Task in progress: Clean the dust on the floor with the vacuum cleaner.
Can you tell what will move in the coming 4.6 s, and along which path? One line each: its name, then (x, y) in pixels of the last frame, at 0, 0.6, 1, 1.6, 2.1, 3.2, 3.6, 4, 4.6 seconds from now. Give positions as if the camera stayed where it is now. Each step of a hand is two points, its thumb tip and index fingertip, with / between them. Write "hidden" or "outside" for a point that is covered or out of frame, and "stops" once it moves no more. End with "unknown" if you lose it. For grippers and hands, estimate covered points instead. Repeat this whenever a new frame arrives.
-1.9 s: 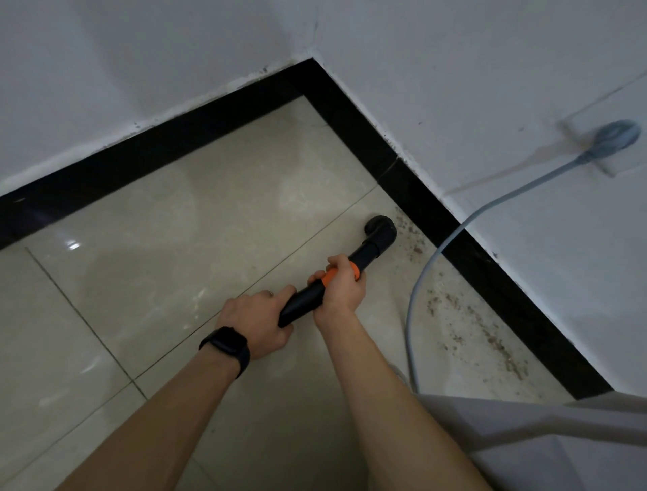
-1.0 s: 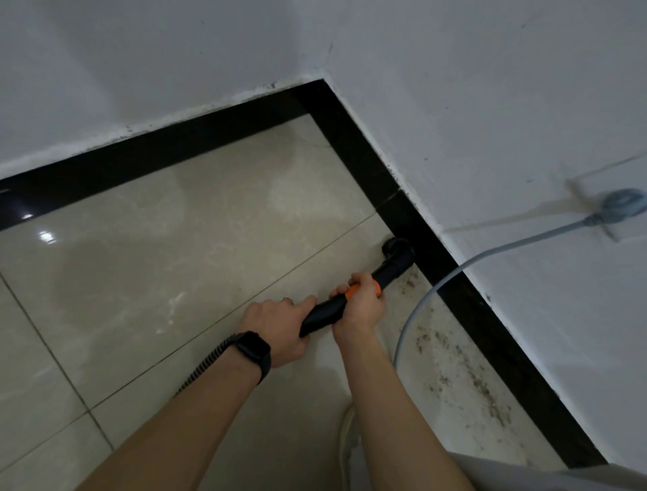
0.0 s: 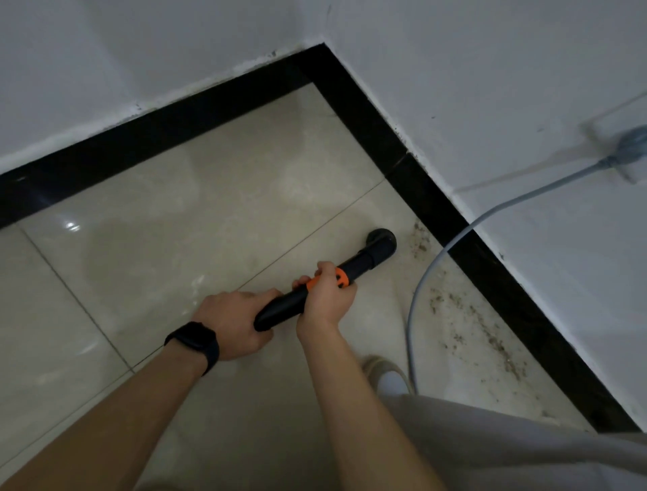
black vacuum hose wand with orange collar and brush nozzle: (328, 280) (334, 312) (345, 303) (363, 291) (380, 276) (350, 298) (349, 316) (372, 302) (386, 287)
left hand: (270, 327)/(281, 299) (279, 361)/(280, 331) (292, 349)/(293, 320) (316, 327)/(320, 298) (334, 307)/(338, 280) (294, 342)/(297, 313) (291, 360)/(296, 327) (315, 339)/(321, 308) (333, 321)/(340, 293)
right hand: (317, 266)/(329, 273) (326, 298)/(336, 301) (336, 292)/(346, 292) (355, 277)/(364, 278) (371, 263)/(380, 264) (338, 286)/(348, 290) (338, 304)/(345, 305) (361, 290)/(369, 292) (377, 275)/(384, 278)

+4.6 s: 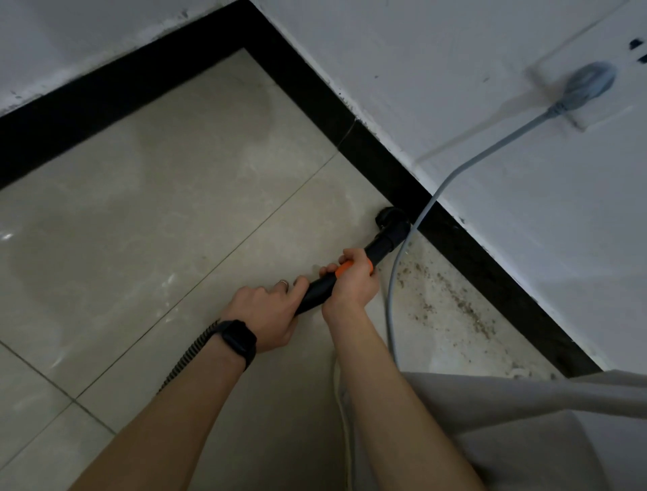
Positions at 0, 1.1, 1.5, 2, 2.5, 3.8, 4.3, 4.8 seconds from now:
black vacuum hose wand with orange collar and brush nozzle: (348, 267) (239, 133) (186, 147) hidden hidden hidden hidden hidden
left hand: (297, 310)/(300, 280) (232, 217)/(215, 213) (194, 231)/(173, 223) unknown
right hand: (338, 256)/(346, 258) (216, 132)/(222, 132) (161, 132)/(171, 144) unknown

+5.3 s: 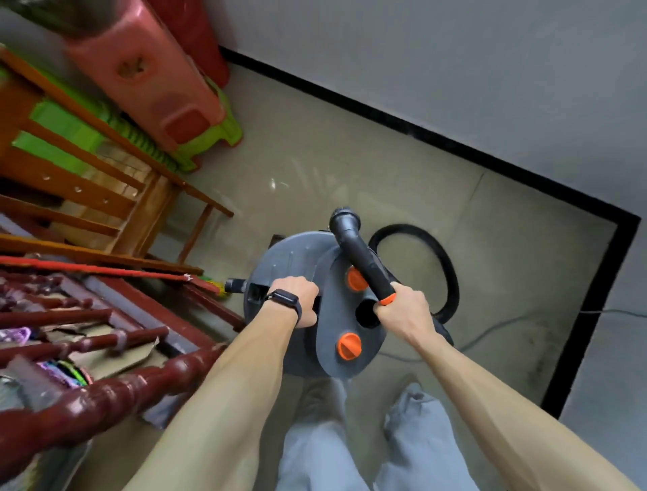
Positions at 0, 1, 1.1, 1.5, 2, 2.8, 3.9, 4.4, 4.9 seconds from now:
black vacuum hose wand with orange collar and brush nozzle: (384, 294) (383, 426) (376, 439) (354, 454) (361, 457) (365, 462) (360, 483) outside outside
grey vacuum canister with orange knobs: (313, 304) (331, 444) (326, 455) (317, 462) (324, 468) (323, 471) (262, 450) (262, 450) hidden
left hand: (308, 309)/(308, 299) (317, 485)/(318, 463) outside/(312, 481) outside outside outside outside/(278, 475) outside/(577, 484) (552, 457)/(541, 434)
right hand: (381, 304)/(386, 305) (387, 437)/(385, 433) (377, 449)/(376, 445) (356, 464)/(354, 457) (365, 471)/(366, 462) (362, 473)/(366, 471) (332, 481)/(343, 488) outside outside

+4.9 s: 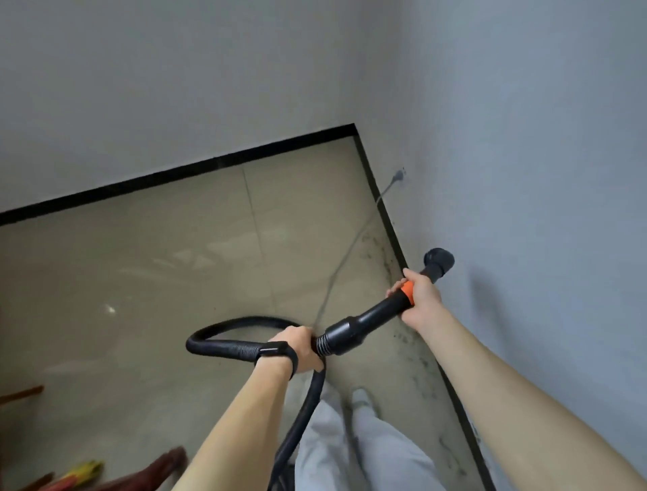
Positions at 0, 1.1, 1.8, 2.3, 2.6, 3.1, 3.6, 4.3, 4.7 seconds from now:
black vacuum hose wand with orange collar and brush nozzle: (404, 294) (362, 303) (371, 252) (326, 294) (323, 280) (289, 272) (282, 271) (295, 296) (316, 309)
grey power cord with plug: (349, 253) (359, 234) (328, 210) (326, 223) (311, 226) (293, 233) (283, 229) (288, 231) (301, 253)
left hand: (322, 367)/(318, 352) (336, 281)/(339, 271) (289, 259)/(295, 248) (280, 275)/(287, 265) (260, 277)/(268, 266) (247, 270)/(242, 269) (240, 260)/(235, 259) (240, 263)/(240, 260) (263, 285)/(261, 286)
right hand: (397, 273)/(403, 281) (356, 305)/(357, 296) (364, 257)/(367, 253) (324, 298)/(322, 289) (321, 284)/(320, 274) (287, 277)/(287, 269) (281, 275)/(279, 265) (294, 300)/(291, 291) (314, 313)/(307, 299)

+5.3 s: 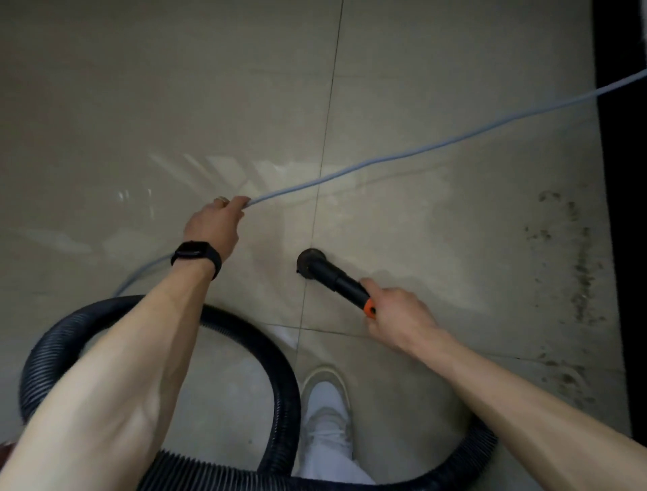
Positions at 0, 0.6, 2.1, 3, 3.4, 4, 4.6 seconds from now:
black vacuum hose wand with orange collar and brush nozzle: (371, 307) (253, 242) (520, 263) (573, 218) (559, 182) (565, 211) (508, 233)
grey power cord with plug: (359, 166) (288, 152) (532, 161) (475, 173) stops
left hand: (236, 211)/(243, 198) (176, 186)/(178, 176) (439, 191)/(443, 183) (501, 281)/(493, 264) (518, 249)/(509, 240) (507, 276)/(499, 269) (441, 282)/(436, 272)
right hand: (367, 313)/(359, 280) (258, 247)/(247, 226) (500, 263)/(515, 262) (550, 205)/(556, 216) (537, 172)/(550, 180) (540, 203)/(554, 210) (487, 221)/(489, 221)

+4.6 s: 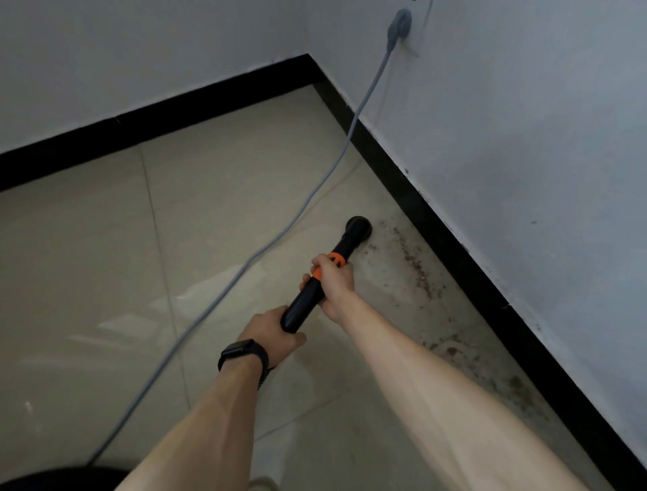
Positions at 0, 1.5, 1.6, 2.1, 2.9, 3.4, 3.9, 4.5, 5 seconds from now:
black vacuum hose wand with orange collar and brush nozzle: (330, 265) (358, 269) (358, 264) (358, 240) (348, 281) (319, 326) (340, 354) (350, 312) (357, 284)
left hand: (301, 336)/(292, 330) (339, 340)/(332, 334) (346, 337)/(341, 332) (354, 321)/(351, 318) (321, 349)/(312, 340) (277, 393)/(273, 382) (291, 409)/(282, 401) (310, 382)/(301, 370) (319, 349)/(312, 338)
right hand: (310, 265)/(318, 262) (340, 271)/(352, 268) (345, 264)/(358, 263) (345, 243)/(362, 241) (328, 280)/(343, 276) (301, 320)/(318, 321) (323, 347)/(336, 347) (329, 313)/(341, 310) (339, 280)/(352, 281)

